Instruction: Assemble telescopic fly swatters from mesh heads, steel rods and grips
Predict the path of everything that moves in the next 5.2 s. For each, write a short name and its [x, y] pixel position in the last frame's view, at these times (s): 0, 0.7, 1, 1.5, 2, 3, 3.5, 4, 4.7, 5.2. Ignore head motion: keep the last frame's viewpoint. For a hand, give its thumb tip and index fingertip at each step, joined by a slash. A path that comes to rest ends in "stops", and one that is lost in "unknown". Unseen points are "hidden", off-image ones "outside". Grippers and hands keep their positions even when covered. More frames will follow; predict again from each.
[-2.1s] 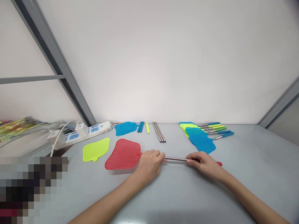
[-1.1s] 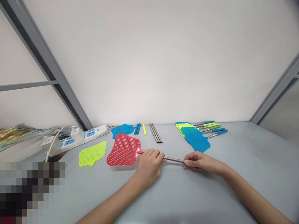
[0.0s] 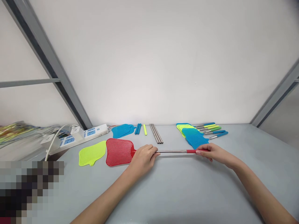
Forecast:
red fly swatter with steel rod and red grip: [159, 151] [161, 155] [163, 159] [164, 160] [164, 159] [165, 160] [166, 161] [166, 163] [166, 163] [166, 165]
left hand: [158, 152]/[157, 155] [160, 155]/[159, 158] [162, 160]/[161, 162] [164, 161]/[163, 164] [164, 161]/[163, 164] [166, 162]/[164, 164] [164, 162]/[164, 166] [165, 163]/[163, 168] [168, 163]/[163, 168] [168, 165]/[162, 172]
right hand: [197, 151]/[201, 158] [203, 140]/[203, 140] [198, 147]/[194, 147] [192, 150]/[188, 150] [190, 155]/[183, 151] [186, 154]/[185, 159] [179, 164]/[180, 173] [183, 169]/[185, 178] stops

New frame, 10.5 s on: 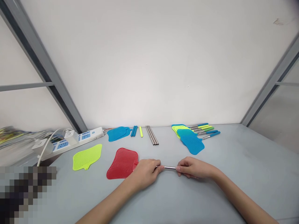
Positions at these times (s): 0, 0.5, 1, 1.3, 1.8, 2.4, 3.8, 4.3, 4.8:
red fly swatter with steel rod and red grip: [163, 167] [163, 167] [163, 167] [163, 167] [162, 167] [151, 182] [154, 167] [155, 158] [157, 161]
left hand: [163, 166]/[157, 174] [164, 166]/[157, 174] [164, 166]/[157, 174] [164, 166]/[158, 173] [164, 167]/[158, 174] [168, 176]/[164, 187] [165, 171]/[157, 174] [155, 158]/[148, 164] [157, 163]/[151, 168]
right hand: [177, 168]/[181, 178] [177, 168]/[181, 177] [177, 168]/[181, 177] [177, 169]/[182, 178] [177, 169]/[181, 178] [171, 179]/[177, 188] [167, 166]/[171, 177] [182, 161]/[185, 165] [182, 158]/[187, 166]

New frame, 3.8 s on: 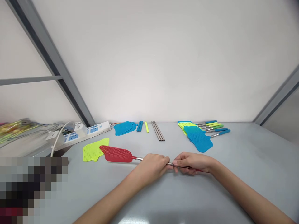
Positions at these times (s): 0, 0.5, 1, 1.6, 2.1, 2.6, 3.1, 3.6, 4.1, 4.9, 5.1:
red fly swatter with steel rod and red grip: [161, 162] [162, 153] [163, 157] [166, 160] [166, 156] [161, 155] [167, 160] [161, 153] [161, 156] stops
left hand: [172, 167]/[164, 169] [161, 153]/[154, 159] [164, 158]/[158, 163] [167, 162]/[161, 165] [165, 157]/[159, 163] [162, 156]/[156, 161] [166, 162]/[162, 166] [163, 154]/[157, 160] [163, 157]/[158, 161] stops
right hand: [174, 162]/[178, 173] [190, 158]/[193, 162] [189, 155]/[195, 163] [199, 165]/[201, 163] [198, 156]/[197, 158] [194, 151]/[198, 157] [199, 156]/[206, 165] [200, 151]/[200, 154] [195, 148]/[204, 154] [191, 151]/[195, 158] [190, 151]/[195, 158]

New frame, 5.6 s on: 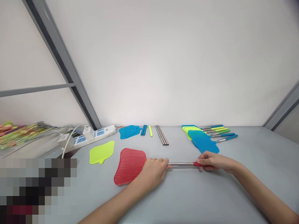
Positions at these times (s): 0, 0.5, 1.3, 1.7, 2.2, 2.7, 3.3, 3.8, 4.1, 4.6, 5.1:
red fly swatter with steel rod and red grip: [168, 164] [165, 161] [166, 160] [164, 154] [164, 156] [165, 161] [166, 162] [164, 160] [164, 162] [169, 168] [168, 161]
left hand: [170, 166]/[165, 170] [167, 163]/[161, 168] [169, 162]/[162, 165] [165, 155]/[158, 160] [166, 158]/[158, 164] [167, 163]/[160, 168] [169, 163]/[162, 169] [167, 161]/[160, 167] [168, 163]/[160, 168] [175, 171]/[166, 174] [171, 163]/[164, 167]
right hand: [197, 162]/[203, 171] [193, 158]/[198, 165] [196, 165]/[196, 167] [200, 151]/[204, 158] [199, 153]/[201, 157] [197, 156]/[202, 165] [196, 158]/[204, 171] [192, 159]/[195, 164] [192, 161]/[197, 168] [196, 168]/[207, 179] [199, 163]/[197, 165]

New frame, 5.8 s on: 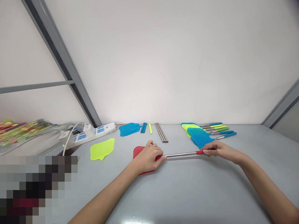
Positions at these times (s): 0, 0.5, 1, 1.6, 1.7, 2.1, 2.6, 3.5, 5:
red fly swatter with steel rod and red grip: [172, 156] [172, 160] [171, 161] [170, 157] [169, 157] [169, 159] [169, 161] [165, 154] [164, 156]
left hand: [166, 158]/[158, 163] [166, 163]/[160, 169] [167, 163]/[160, 169] [166, 158]/[160, 164] [165, 158]/[160, 164] [166, 161]/[162, 167] [165, 163]/[163, 169] [163, 154]/[159, 158] [165, 156]/[163, 160]
right hand: [204, 153]/[211, 158] [201, 156]/[207, 165] [200, 156]/[207, 165] [202, 152]/[208, 159] [201, 153]/[208, 160] [198, 153]/[203, 161] [205, 162]/[211, 165] [201, 154]/[205, 159] [197, 154]/[200, 163]

